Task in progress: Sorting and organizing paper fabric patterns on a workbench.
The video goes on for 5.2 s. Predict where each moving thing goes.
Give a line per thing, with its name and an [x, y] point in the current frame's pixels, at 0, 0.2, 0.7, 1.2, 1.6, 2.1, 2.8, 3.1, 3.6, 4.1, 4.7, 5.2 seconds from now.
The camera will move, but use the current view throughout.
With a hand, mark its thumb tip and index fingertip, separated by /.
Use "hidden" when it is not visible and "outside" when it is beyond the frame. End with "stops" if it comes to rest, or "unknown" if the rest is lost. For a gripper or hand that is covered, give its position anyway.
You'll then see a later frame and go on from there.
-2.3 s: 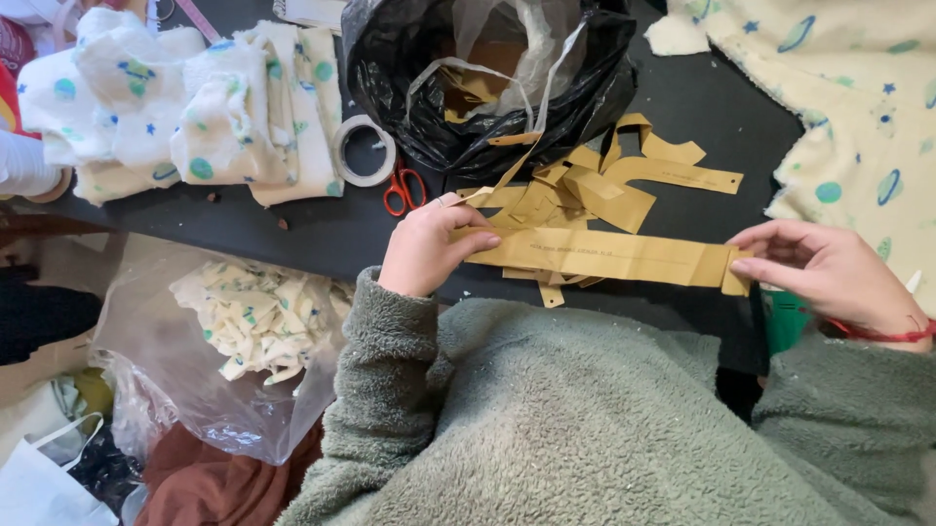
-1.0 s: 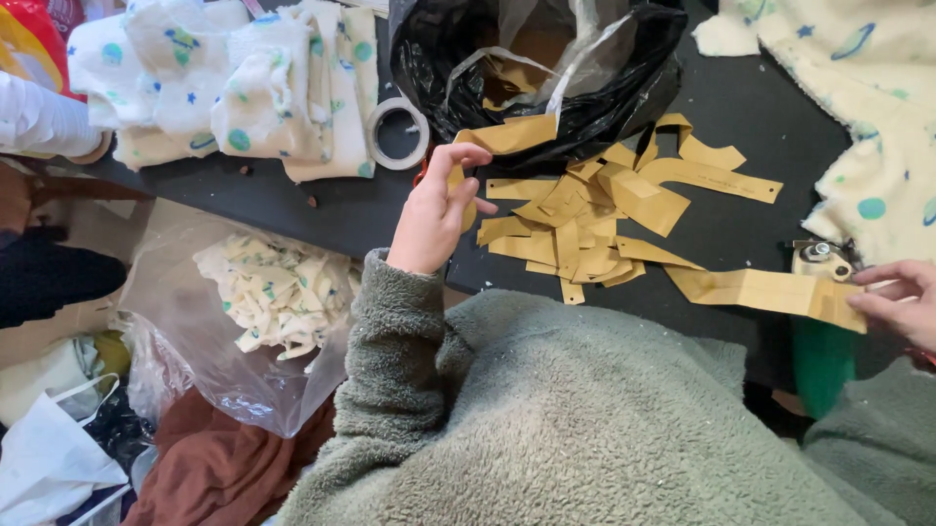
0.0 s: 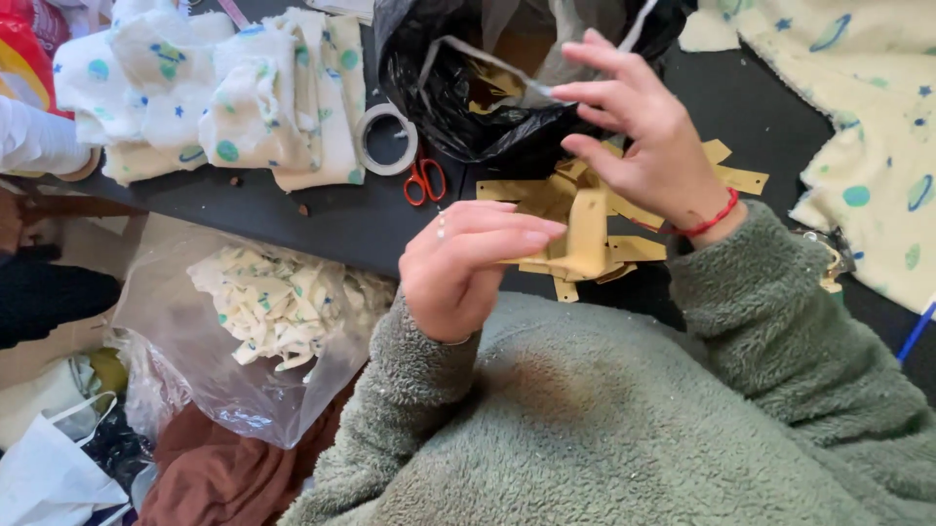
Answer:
narrow tan paper pattern strip: [582, 241] [504, 212] [613, 232] [599, 214] [585, 199] hidden hidden hidden hidden hidden hidden hidden
long creased tan paper pattern with green cord: hidden hidden hidden hidden hidden hidden [541, 114] [506, 125] [530, 181] [570, 189] [709, 254] [702, 226]
black plastic bag: [519, 73] [519, 73] [519, 73] [519, 73] [519, 73] [537, 61] [542, 51] [522, 44] [522, 44] [522, 44] [522, 44] [529, 86]
left hand: [518, 237]/[530, 238] [465, 202]/[462, 194] [575, 240]/[567, 231] [523, 203]/[516, 195] [508, 212]/[496, 195] [516, 187]/[503, 167] [495, 108]/[513, 81] [439, 101]/[423, 78] [373, 151]/[371, 128] [399, 166]/[406, 161] [441, 169]/[438, 171] [468, 151]/[472, 130]
right hand: [566, 154]/[553, 98] [634, 148]/[630, 78] [649, 252]/[639, 220] [683, 230]/[673, 212] [654, 228]/[665, 208] [575, 82]/[564, 69] [566, 118]/[569, 57] [549, 139]/[544, 106] [636, 181]/[633, 174] [727, 206]/[711, 185] [878, 283]/[872, 281] unknown

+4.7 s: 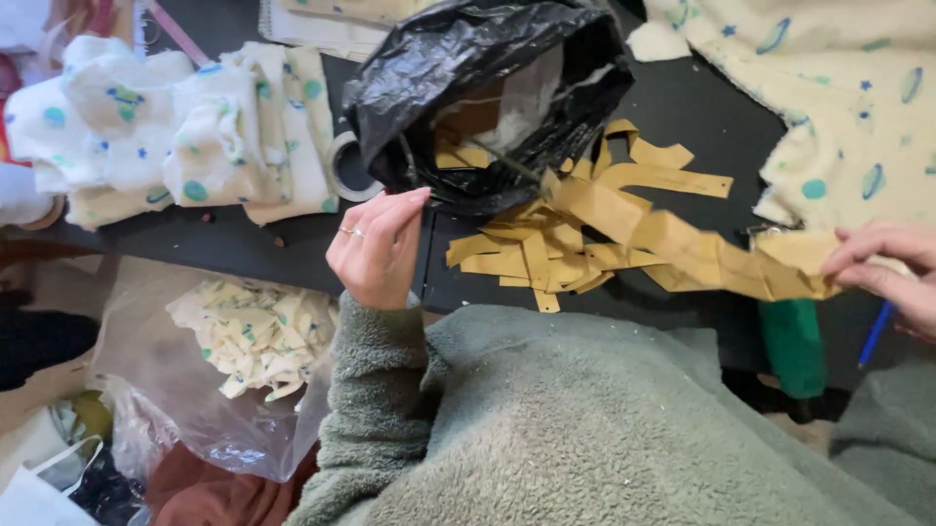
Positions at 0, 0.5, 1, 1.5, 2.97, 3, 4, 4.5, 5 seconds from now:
long creased tan paper pattern with green cord: [687, 248] [678, 223] [666, 191] [651, 149] [594, 179] stops
black plastic bag: [490, 102] [500, 99] [488, 92] [493, 84] [551, 132] [556, 133] [437, 102] [451, 160] [451, 160]
white plastic bag: [519, 99] [519, 99] [519, 99] [519, 99] hidden hidden outside [722, 206] [595, 299]
stack of brown card patterns with red tie: hidden hidden hidden hidden hidden hidden outside [722, 214] [611, 271]
folded yellow-tan paper pattern pieces: hidden hidden hidden hidden hidden hidden outside [631, 146] [600, 189]
left hand: [418, 191]/[415, 194] [444, 165]/[447, 144] [421, 132]/[418, 112] [448, 80]/[440, 52] [439, 119]/[441, 120] [440, 113]/[442, 117] [260, 60]/[235, 30] [600, 185]/[566, 122] [533, 295]/[543, 300]

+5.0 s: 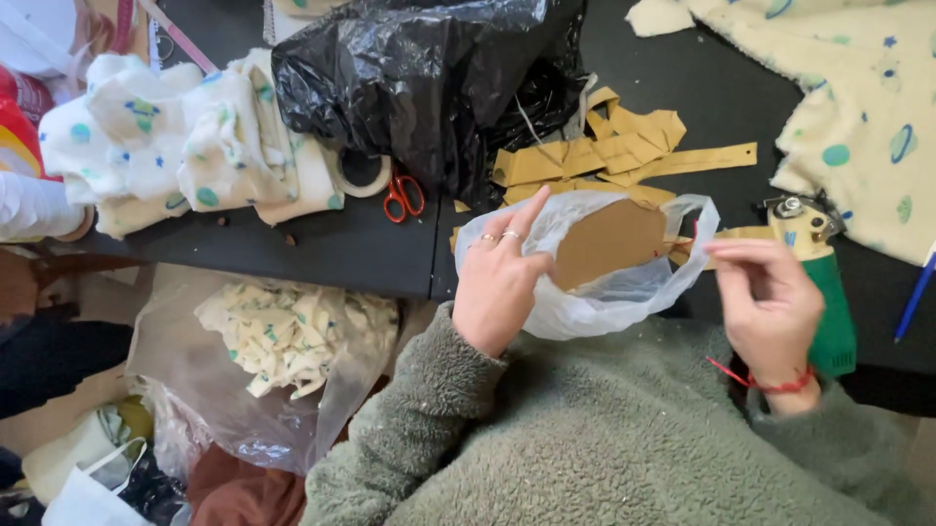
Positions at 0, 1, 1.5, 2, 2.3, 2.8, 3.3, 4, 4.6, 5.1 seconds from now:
white plastic bag: [585, 263] [550, 241] [539, 244] [546, 242] [554, 246] [543, 243] [537, 252] [527, 263] [540, 273] [524, 281]
stack of brown card patterns with red tie: [611, 243] [566, 265] [579, 281] [588, 278] [590, 279] [589, 279] [587, 277] [582, 279] [557, 307] [555, 329]
folded yellow-tan paper pattern pieces: [594, 156] [545, 235] [541, 241] [550, 231] [554, 233] [553, 231] hidden hidden [522, 247] [529, 256]
left hand: [531, 271]/[541, 275] [483, 268]/[496, 213] [474, 293]/[482, 232] [488, 288]/[505, 231] [473, 273]/[495, 242] [475, 242]/[469, 239] [454, 308]/[445, 236] [456, 319]/[460, 265] [457, 286]/[470, 243] [487, 290]/[509, 254]
right hand: [714, 259]/[719, 250] [620, 280]/[609, 270] [632, 309]/[610, 298] [639, 305]/[616, 300] [638, 313]/[617, 304] [639, 313]/[616, 304] [641, 309]/[617, 302] [631, 300]/[620, 302] [620, 326]/[601, 316] [558, 293]/[552, 284]

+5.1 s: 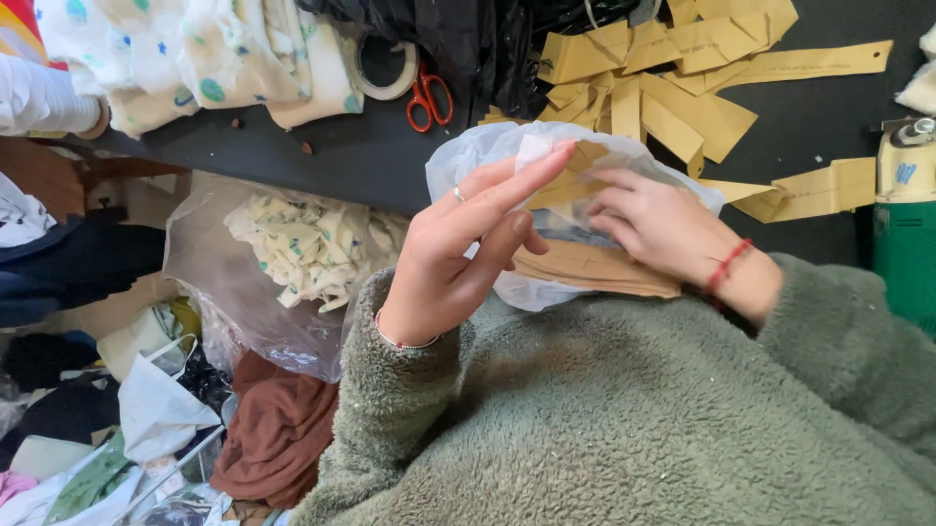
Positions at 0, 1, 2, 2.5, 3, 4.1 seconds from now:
wide tan paper pattern strip: [804, 194] [804, 194] [804, 194] [804, 194] [804, 194] [791, 214]
white plastic bag: [563, 207] [552, 205] [535, 194] [545, 191] [527, 185] [519, 202]
stack of brown card patterns with red tie: [597, 269] [581, 207] [546, 257] [538, 265] [562, 242] [609, 234]
folded yellow-tan paper pattern pieces: [573, 175] hidden hidden [558, 233] [569, 217] [581, 208]
left hand: [517, 216]/[549, 170] [506, 243]/[546, 184] [502, 282]/[533, 226] [477, 276]/[486, 230] [493, 262]/[503, 216] [525, 281]/[568, 186]
right hand: [599, 227]/[593, 217] [602, 214]/[604, 159] [551, 206]/[564, 205] [605, 242]/[585, 226] [619, 222]/[605, 199] [813, 250]/[837, 170]

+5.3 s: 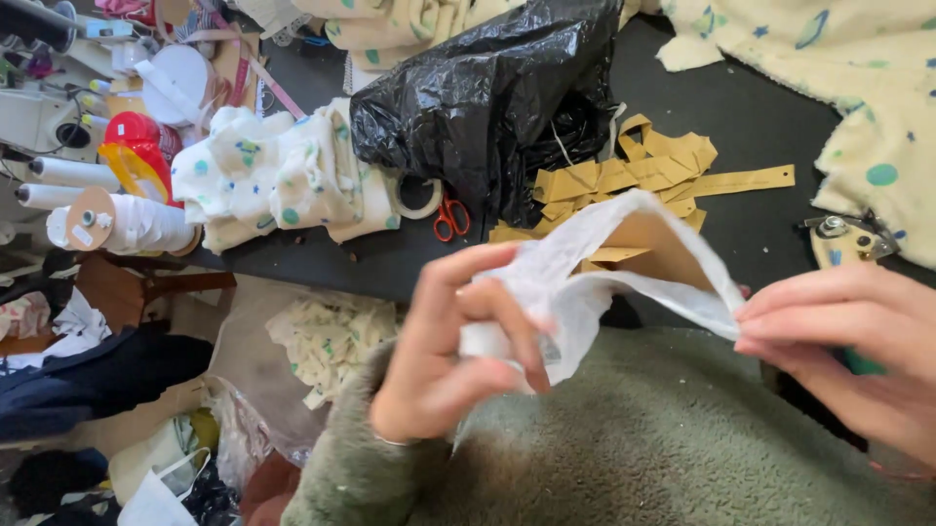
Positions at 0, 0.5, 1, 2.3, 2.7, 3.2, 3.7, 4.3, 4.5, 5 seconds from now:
long creased tan paper pattern with green cord: [626, 172] [626, 172] [626, 172] hidden [730, 200] [670, 250] [598, 172] [689, 177] [742, 183] outside
black plastic bag: [490, 102] [476, 91] [476, 102] [457, 107] [463, 128] stops
white plastic bag: [600, 270] [646, 273] [676, 276] [710, 249] [710, 249] [710, 249] [710, 249] [710, 249] [710, 249] [751, 239]
left hand: [524, 377]/[519, 276] [544, 176]/[523, 140] [397, 181]/[383, 96] [417, 126]/[425, 110] [467, 135]/[474, 121] [471, 156]/[477, 138] [421, 157]/[409, 134] [655, 221]/[647, 158] [690, 209]/[688, 144] outside/[924, 130]

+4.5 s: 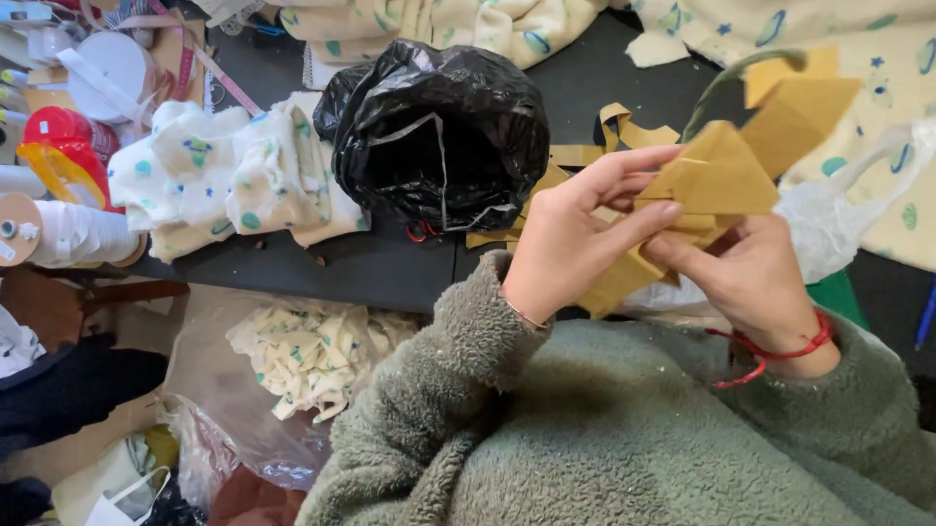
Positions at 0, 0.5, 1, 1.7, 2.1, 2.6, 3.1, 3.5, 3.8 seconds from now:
long creased tan paper pattern with green cord: [709, 183] outside [920, 276] [631, 309] [719, 293] [711, 337] [624, 292] hidden hidden
white plastic bag: [797, 241] [734, 231] [723, 263] [589, 335] [620, 287] [633, 331] [656, 321] [629, 325] [590, 312]
left hand: [665, 213]/[662, 148] [909, 237]/[878, 133] outside [770, 485]/[813, 470] [579, 388]/[600, 380] [625, 430]/[636, 416] [449, 373]/[440, 281] [647, 403]/[702, 372] [660, 318]/[662, 320]
right hand: [672, 233]/[679, 191] outside [800, 266]/[784, 246] [633, 248]/[605, 230] [693, 270]/[658, 264] [684, 362]/[673, 331] [873, 380]/[843, 362] [726, 436]/[701, 394] [753, 326]/[757, 302]

